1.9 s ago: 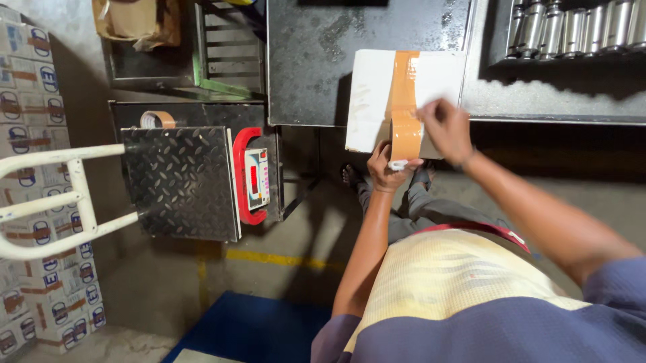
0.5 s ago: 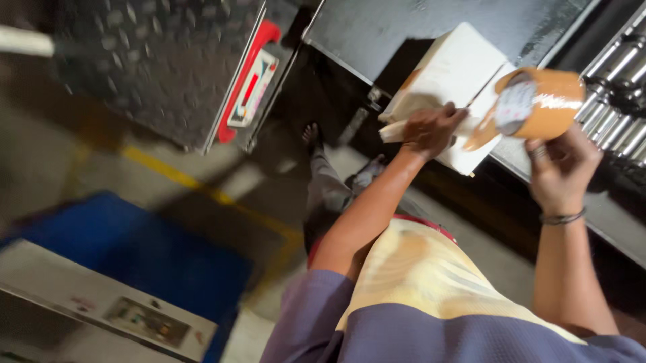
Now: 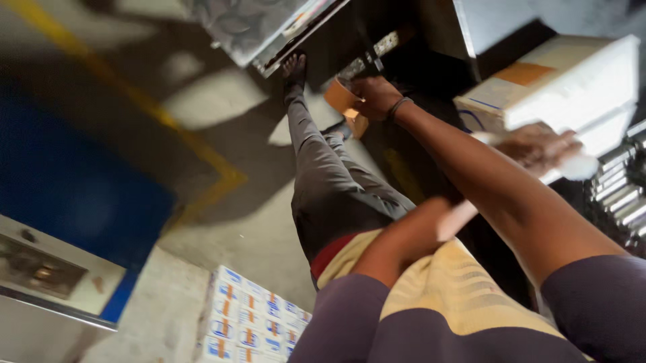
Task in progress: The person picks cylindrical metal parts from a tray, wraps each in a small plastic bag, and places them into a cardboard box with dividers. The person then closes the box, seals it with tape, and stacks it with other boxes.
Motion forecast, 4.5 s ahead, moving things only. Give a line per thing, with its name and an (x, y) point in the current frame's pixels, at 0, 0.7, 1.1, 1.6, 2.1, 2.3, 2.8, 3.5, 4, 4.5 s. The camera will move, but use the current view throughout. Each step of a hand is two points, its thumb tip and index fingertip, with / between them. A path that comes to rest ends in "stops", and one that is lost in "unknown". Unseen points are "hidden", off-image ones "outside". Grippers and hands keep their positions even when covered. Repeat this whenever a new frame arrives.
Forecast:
plain-topped white cardboard box: (555, 101) (545, 101) (526, 117) (460, 122) (526, 118) (532, 115) (583, 135) stops
brown tape roll: outside outside outside outside outside (641, 61) (533, 134) (513, 134) (541, 136) (540, 139)
bundle of small white plastic bags: (575, 167) (475, 150) (431, 142) (449, 157) (442, 126) (433, 104) (451, 109) (438, 110) (480, 131) (467, 121)
left hand: (543, 151)/(557, 138) (538, 159)/(544, 151) (503, 162)/(504, 157) (504, 141)/(500, 140) (517, 141)/(510, 140) (482, 128)/(501, 111) (470, 120)/(485, 119) (475, 144)/(494, 118) (492, 154)/(522, 115) (489, 143)/(508, 112)
right hand: (344, 100)/(347, 89) (343, 78)/(336, 59) outside outside outside (598, 90)/(592, 84) (509, 154)/(520, 143) (555, 94)/(548, 93) (531, 140)/(527, 135) (555, 140)/(558, 135)

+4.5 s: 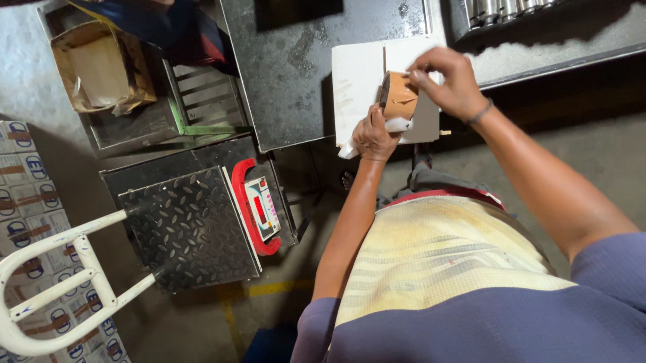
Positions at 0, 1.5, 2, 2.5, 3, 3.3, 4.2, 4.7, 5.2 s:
plain-topped white cardboard box: (384, 93) (384, 93) (384, 93) (385, 99) (386, 87) (386, 87) (402, 90) (249, 193) (212, 203)
brown tape roll: (399, 97) (392, 89) (383, 84) (388, 121) (391, 149) (385, 157) (288, 126) stops
bundle of small white plastic bags: (376, 135) (361, 142) (375, 128) (378, 150) (380, 168) (338, 186) (367, 151) (271, 257) (273, 281)
left hand: (408, 115)/(382, 102) (399, 118)/(384, 93) (402, 105)/(374, 113) (391, 144)/(387, 150) (394, 154)/(396, 149) (352, 174)/(351, 171) (367, 145)/(379, 152) (268, 246)/(271, 242) (246, 273)/(252, 266)
right hand: (407, 81)/(407, 75) (394, 86)/(391, 79) (360, 42)/(371, 25) (334, 62)/(351, 50) (378, 142)/(380, 149) (364, 144)/(368, 144) (413, 17)/(405, 31) (205, 125)/(212, 136) (215, 143)/(219, 145)

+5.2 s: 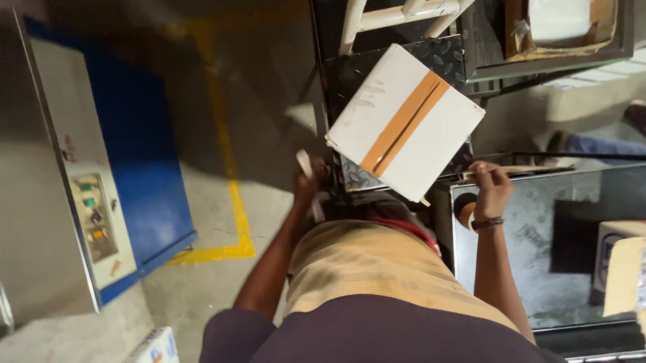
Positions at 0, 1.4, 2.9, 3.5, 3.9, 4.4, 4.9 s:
plain-topped white cardboard box: (406, 123) outside outside outside hidden hidden hidden
bundle of small white plastic bags: (308, 176) outside outside outside outside outside (256, 358)
left hand: (322, 149)/(322, 149) outside outside outside outside outside outside
right hand: (485, 159)/(479, 160) outside outside outside outside outside outside/(332, 361)

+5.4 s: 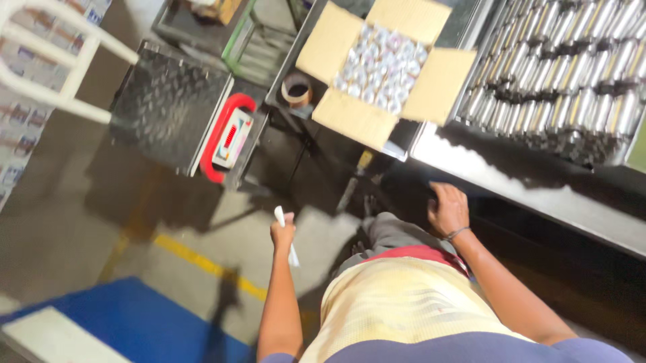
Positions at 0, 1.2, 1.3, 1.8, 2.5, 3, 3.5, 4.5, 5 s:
brown tape roll: (297, 90) (297, 90) (297, 90) (297, 90) (297, 90) (297, 90) (281, 121) (388, 120) (374, 112)
white Bajaj Motors box: (382, 69) (391, 88) (387, 101) (381, 107) (374, 123) (376, 122) (383, 119) (379, 123) (379, 123)
bundle of small white plastic bags: (285, 232) (344, 120) (343, 128) (319, 108) (348, 125) (346, 141) (334, 148) (346, 142) (348, 140)
left hand: (295, 209)/(295, 209) (359, 120)/(355, 125) (352, 131)/(349, 135) (346, 120)/(315, 81) (375, 123)/(380, 105) (369, 137)/(369, 124) (376, 143)/(376, 128) (390, 144)/(370, 121) (384, 133)/(364, 118)
right hand: (429, 202)/(430, 186) (420, 129)/(412, 148) (413, 144)/(408, 164) (417, 94)/(452, 66) (379, 154)/(397, 130) (380, 152)/(382, 115) (299, 123)/(294, 116) (393, 85)/(393, 85) (350, 75)/(364, 74)

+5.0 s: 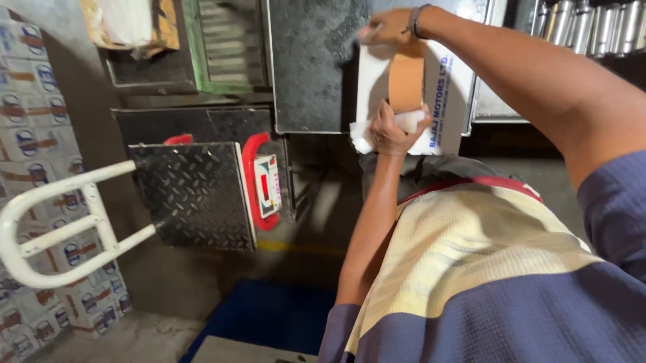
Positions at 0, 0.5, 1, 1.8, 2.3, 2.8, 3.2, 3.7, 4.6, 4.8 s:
brown tape roll: (406, 86) (388, 163) (320, 137) (275, 132) stops
white Bajaj Motors box: (414, 91) (414, 96) (415, 98) (418, 90) (231, 162) (215, 153) (201, 154) (309, 193) outside outside
bundle of small white plastic bags: (386, 130) (372, 193) (329, 160) (369, 158) (253, 229) (248, 245) (186, 217) (365, 253) outside outside
left hand: (428, 104)/(393, 93) (403, 148)/(390, 147) (339, 141)/(330, 134) (369, 150)/(393, 156) (250, 224)/(246, 222) (238, 239)/(238, 236) (183, 210)/(180, 205) (334, 224)/(330, 221) outside outside
right hand: (352, 44)/(365, 25) (366, 54)/(378, 44) (370, 41)/(381, 35) (445, 4)/(419, 22) (168, 113)/(180, 117) (212, 89)/(213, 86) (136, 142)/(147, 144) (250, 228)/(259, 228) outside outside

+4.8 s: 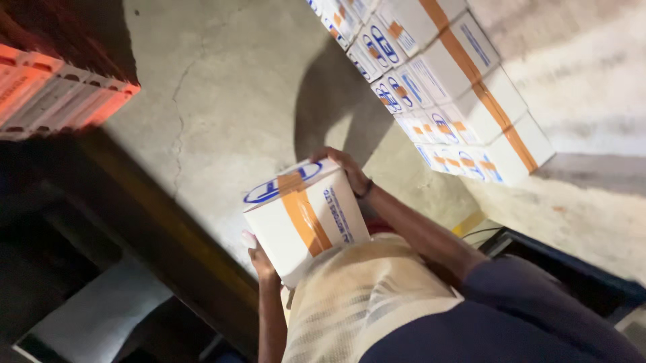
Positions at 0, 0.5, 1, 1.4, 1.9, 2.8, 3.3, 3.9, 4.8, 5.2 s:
white Bajaj Motors box: (306, 217) (205, 75) outside outside hidden hidden hidden hidden hidden hidden
bundle of small white plastic bags: (249, 240) (154, 135) outside (313, 56) (442, 216) (424, 344) outside outside outside outside
left hand: (266, 228)/(260, 222) (146, 128)/(171, 111) outside (302, 30)/(312, 40) (422, 224)/(421, 219) (403, 354)/(406, 343) outside outside outside outside
right hand: (332, 156)/(313, 161) outside/(206, 0) outside outside (306, 161)/(305, 158) outside outside outside outside outside

